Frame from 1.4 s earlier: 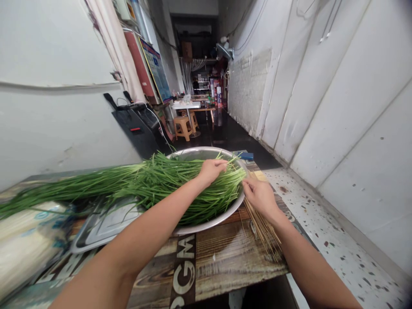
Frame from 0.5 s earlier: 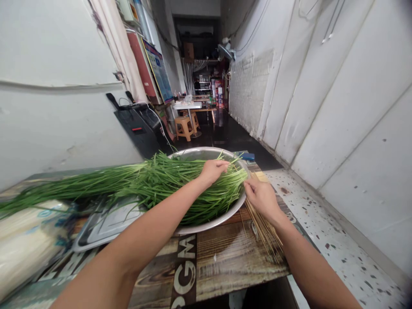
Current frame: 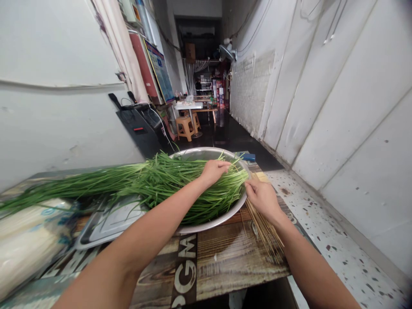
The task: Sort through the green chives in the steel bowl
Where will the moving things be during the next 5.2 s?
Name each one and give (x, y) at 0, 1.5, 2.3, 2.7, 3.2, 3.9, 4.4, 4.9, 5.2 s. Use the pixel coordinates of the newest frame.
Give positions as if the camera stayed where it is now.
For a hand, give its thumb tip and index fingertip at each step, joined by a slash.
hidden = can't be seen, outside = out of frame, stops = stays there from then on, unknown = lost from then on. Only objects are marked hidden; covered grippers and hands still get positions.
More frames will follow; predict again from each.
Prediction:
left hand: (228, 167)/(231, 165) (221, 166)/(221, 167) (227, 166)/(230, 165) (228, 166)/(231, 165) (228, 167)/(231, 165) (232, 172)/(238, 171) (225, 171)/(225, 172) (227, 165)/(231, 163) (228, 166)/(230, 164)

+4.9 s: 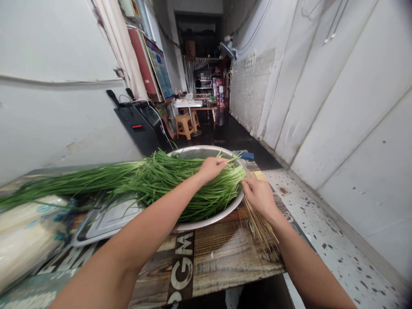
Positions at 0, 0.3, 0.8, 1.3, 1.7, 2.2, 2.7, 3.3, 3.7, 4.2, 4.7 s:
left hand: (225, 164)/(229, 162) (226, 164)/(228, 162) (227, 166)/(229, 169) (227, 164)/(229, 165) (226, 164)/(228, 164) (226, 165)/(228, 165) (227, 166)/(229, 164) (221, 163)/(226, 162) (215, 168)/(217, 165) (214, 167)/(212, 169) (223, 164)/(225, 165)

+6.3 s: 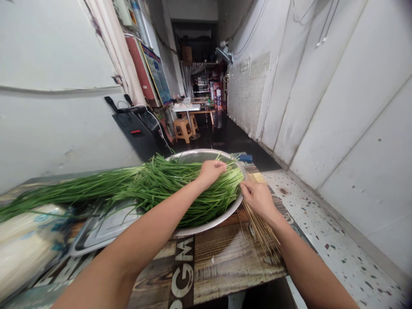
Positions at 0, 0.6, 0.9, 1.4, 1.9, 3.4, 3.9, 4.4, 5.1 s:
bunch of green chives on a bamboo skewer: (226, 180) (226, 180) (227, 180) (226, 181) (226, 180) (201, 102) (183, 2) (205, 194) (203, 175)
left hand: (226, 169)/(227, 167) (226, 168)/(227, 167) (226, 168)/(226, 166) (227, 168)/(227, 167) (227, 168)/(228, 166) (191, 176)/(194, 168) (163, 190)/(170, 181) (161, 144)/(163, 143) (179, 211)/(178, 213)
right hand: (243, 186)/(241, 193) (243, 185)/(240, 190) (243, 185)/(241, 192) (243, 185)/(243, 194) (243, 185)/(243, 194) (231, 65)/(226, 79) outside (239, 164)/(239, 173) (239, 170)/(238, 176)

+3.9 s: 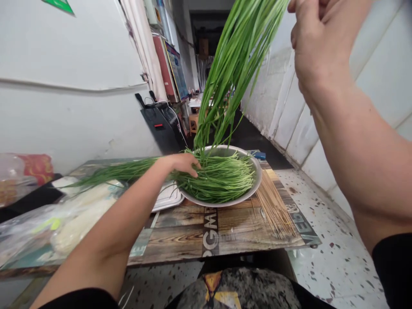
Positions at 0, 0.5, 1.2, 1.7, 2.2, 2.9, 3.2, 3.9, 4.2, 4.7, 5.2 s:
bunch of green chives on a bamboo skewer: (237, 52) (228, 180) (226, 166) (228, 172) (238, 171) (237, 168) stops
left hand: (197, 175)/(199, 168) (196, 139)/(196, 138) (209, 191)/(208, 192) (215, 154)/(218, 153) (236, 166)/(235, 166) (236, 153)/(236, 156) stops
right hand: outside/(290, 10) (257, 159)/(256, 167) (256, 164)/(254, 170) (260, 170)/(258, 172) (257, 169)/(257, 173) (254, 165)/(254, 169) (251, 162)/(249, 166) stops

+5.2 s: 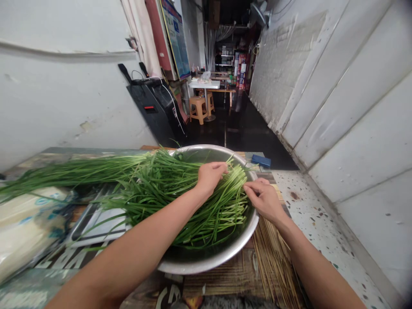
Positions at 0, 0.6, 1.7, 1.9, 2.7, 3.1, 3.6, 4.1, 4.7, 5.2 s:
left hand: (228, 165)/(229, 165) (227, 165)/(229, 165) (216, 167)/(225, 163) (220, 165)/(224, 163) (225, 167)/(227, 162) (227, 169)/(230, 165) (227, 169)/(231, 165) (222, 164)/(225, 163) (228, 163)/(228, 164) (230, 166)/(230, 164)
right hand: (245, 187)/(241, 192) (245, 186)/(241, 192) (248, 191)/(244, 198) (250, 190)/(248, 197) (245, 185)/(241, 191) (245, 184)/(242, 192) (246, 186)/(248, 197) (246, 186)/(247, 196) (246, 185)/(243, 193) (246, 184)/(244, 194)

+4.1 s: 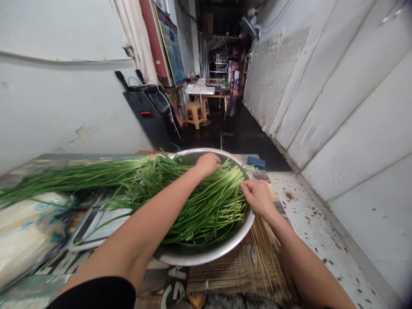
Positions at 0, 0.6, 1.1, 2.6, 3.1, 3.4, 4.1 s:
left hand: (219, 166)/(222, 164) (225, 164)/(225, 165) (227, 166)/(227, 165) (224, 171)/(227, 170) (214, 158)/(217, 158) (220, 158)/(220, 161) (228, 164)/(228, 166)

